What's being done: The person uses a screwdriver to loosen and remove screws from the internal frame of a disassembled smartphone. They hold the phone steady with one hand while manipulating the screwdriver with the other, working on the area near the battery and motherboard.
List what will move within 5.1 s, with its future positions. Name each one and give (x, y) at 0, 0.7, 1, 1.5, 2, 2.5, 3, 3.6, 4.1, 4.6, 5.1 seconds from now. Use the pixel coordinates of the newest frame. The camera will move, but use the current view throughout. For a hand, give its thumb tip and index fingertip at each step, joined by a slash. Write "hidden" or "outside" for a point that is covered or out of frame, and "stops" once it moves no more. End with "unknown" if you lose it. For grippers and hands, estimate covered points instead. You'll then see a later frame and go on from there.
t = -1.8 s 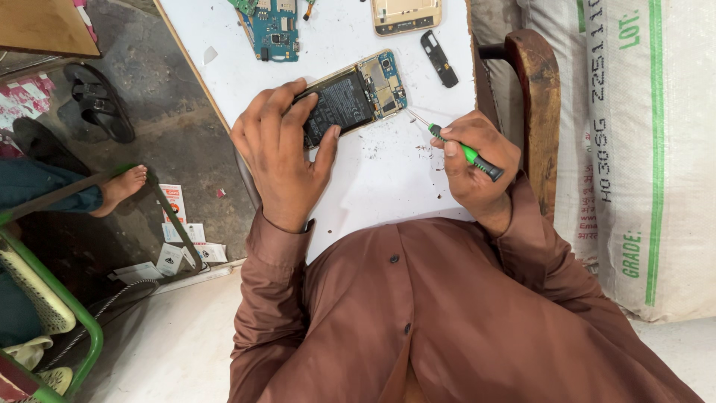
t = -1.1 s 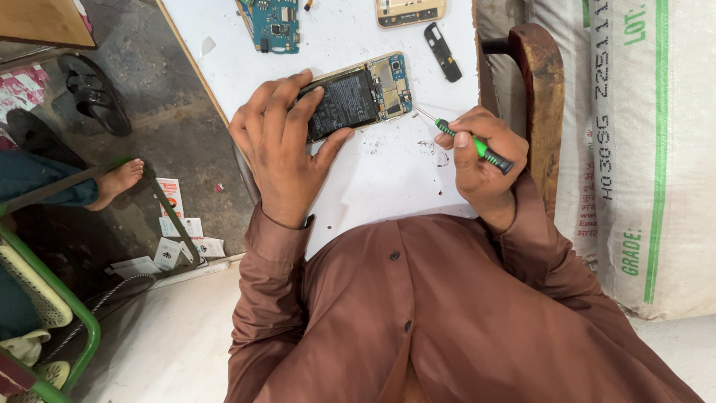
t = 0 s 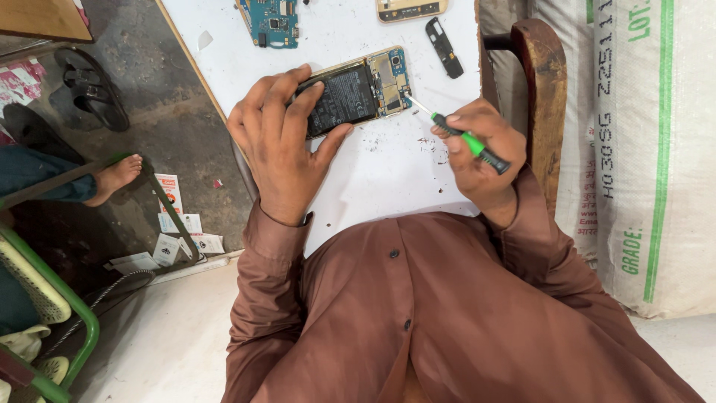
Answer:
green and black screwdriver: (461, 135) (440, 153) (438, 153) (448, 138) (428, 146) (422, 153) (425, 152) (432, 160) (454, 130) (431, 152) (414, 154)
left hand: (353, 130)/(318, 89) (355, 126)/(321, 88) (354, 125)/(322, 87) (358, 128)/(326, 87) (360, 127)/(329, 85) (359, 126)/(328, 85) (358, 126)/(327, 85) (357, 127)/(338, 95) (385, 136)/(385, 116) (385, 136)/(382, 122) (375, 128)/(368, 105)
right hand: (449, 136)/(449, 121) (425, 147)/(429, 136) (423, 147)/(428, 136) (434, 139)/(432, 127) (425, 154)/(409, 145) (422, 157)/(405, 153) (422, 157)/(408, 153) (426, 161)/(411, 157) (438, 134)/(435, 120) (417, 147)/(418, 131) (412, 158)/(393, 140)

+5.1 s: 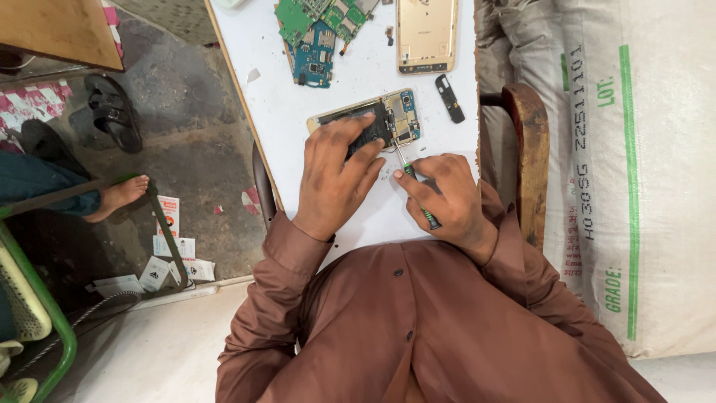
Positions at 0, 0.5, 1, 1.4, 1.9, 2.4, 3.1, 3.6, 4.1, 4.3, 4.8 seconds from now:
green and black screwdriver: (416, 187) (416, 183) (423, 183) (428, 178) (412, 177) (413, 179) (425, 174) (428, 173) (428, 172) (426, 174) (419, 172)
left hand: (382, 162)/(378, 141) (382, 154)/(372, 114) (382, 156)/(373, 118) stops
right hand: (413, 191)/(398, 173) (411, 192)/(400, 168) (415, 183)/(405, 162) (418, 176)/(406, 157) (409, 183)/(390, 168) (406, 184)/(390, 173) (418, 181)/(404, 168) (418, 176)/(408, 165) (418, 171)/(406, 155) (418, 173)/(404, 155) (414, 175)/(398, 161)

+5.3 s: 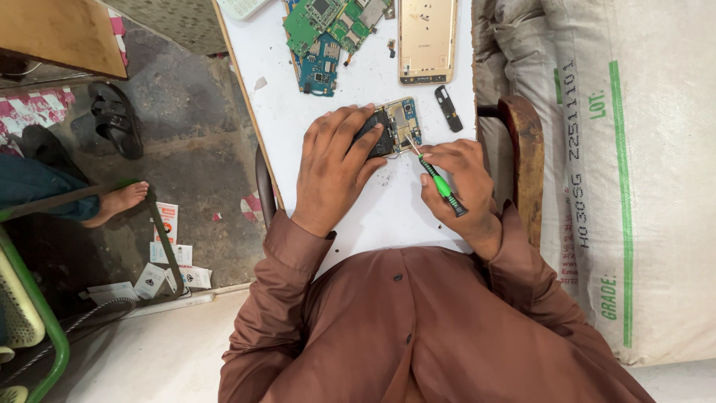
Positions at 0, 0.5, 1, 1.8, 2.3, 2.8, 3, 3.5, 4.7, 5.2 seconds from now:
green and black screwdriver: (437, 179) (437, 177) (436, 173) (451, 174) (448, 174) (429, 182) (427, 182) (415, 188) (411, 184) (414, 182)
left hand: (383, 167)/(378, 129) (383, 166)/(377, 128) (383, 165)/(377, 130) (372, 157)/(397, 141) (381, 160)/(388, 144) stops
right hand: (423, 173)/(426, 157) (423, 171)/(425, 160) (421, 169)/(420, 159) (438, 165)/(434, 158) (434, 165)/(431, 157) (416, 174)/(416, 165) (414, 175)/(415, 167) (407, 179)/(406, 170) (401, 187)/(386, 179) (403, 186)/(390, 183)

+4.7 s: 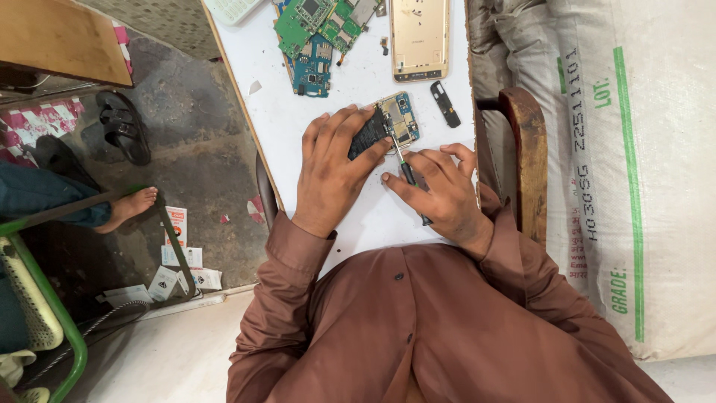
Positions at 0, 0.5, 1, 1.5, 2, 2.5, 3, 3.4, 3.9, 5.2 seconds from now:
green and black screwdriver: (412, 181) (415, 179) (415, 177) (425, 174) (427, 174) (422, 175) (421, 176) (440, 178) (433, 176) (424, 178)
left hand: (381, 161)/(387, 143) (380, 161)/(387, 142) (380, 161)/(387, 140) (382, 161)/(387, 141) (382, 160)/(389, 140) (381, 158)/(389, 140) (380, 159)/(388, 142) (383, 164)/(389, 144) (383, 165)/(387, 143) (382, 164)/(381, 121)
right hand: (402, 185)/(386, 177) (404, 183)/(391, 181) (405, 181)/(392, 180) (415, 182)/(402, 176) (416, 172)/(404, 159) (413, 172)/(400, 161) (415, 170)/(396, 168) (423, 174)/(423, 155) (418, 169)/(421, 157) (409, 174)/(411, 160)

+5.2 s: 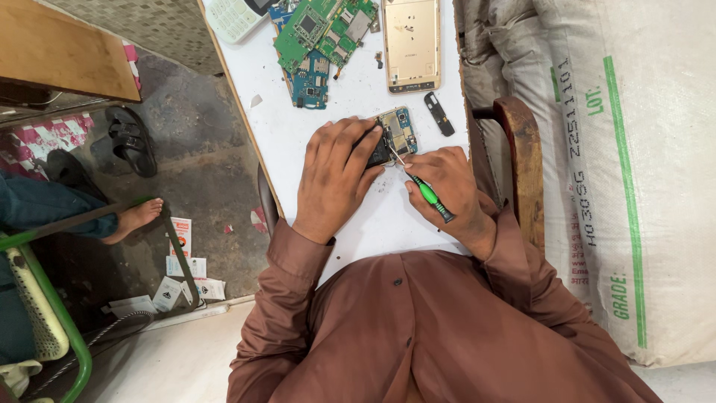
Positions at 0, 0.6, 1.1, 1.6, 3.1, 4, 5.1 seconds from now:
green and black screwdriver: (422, 186) (439, 185) (449, 158) (434, 144) (462, 121) (438, 121) (450, 147)
left hand: (380, 172)/(378, 131) (381, 175)/(385, 144) (384, 174)/(384, 144) (386, 173)/(385, 144) (387, 172)/(390, 147) (386, 171)/(389, 146) (388, 176)/(381, 139)
right hand: (407, 182)/(408, 168) (422, 175)/(424, 162) (427, 148)/(431, 136) (418, 138)/(412, 120) (441, 126)/(433, 111) (420, 128)/(417, 113) (440, 150)/(429, 122)

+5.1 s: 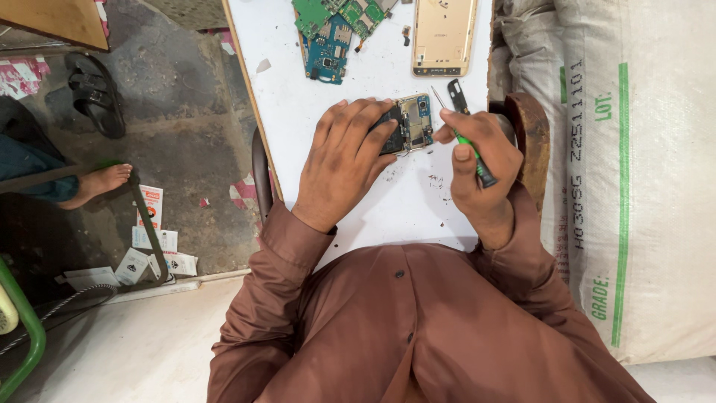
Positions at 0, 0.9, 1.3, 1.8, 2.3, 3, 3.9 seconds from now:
green and black screwdriver: (465, 141) (448, 171) (444, 169) (445, 167) (460, 151) (473, 108) (484, 118)
left hand: (391, 163)/(391, 124) (389, 164)/(380, 118) (369, 144)/(355, 123) (368, 140)/(351, 117) (394, 165)/(371, 116) (392, 167)/(380, 115) (392, 166)/(380, 124)
right hand: (456, 143)/(445, 111) (433, 172)/(430, 149) (428, 163)/(427, 146) (431, 160)/(428, 145) (447, 130)/(439, 131) (453, 81)/(450, 113) (472, 111)/(461, 106)

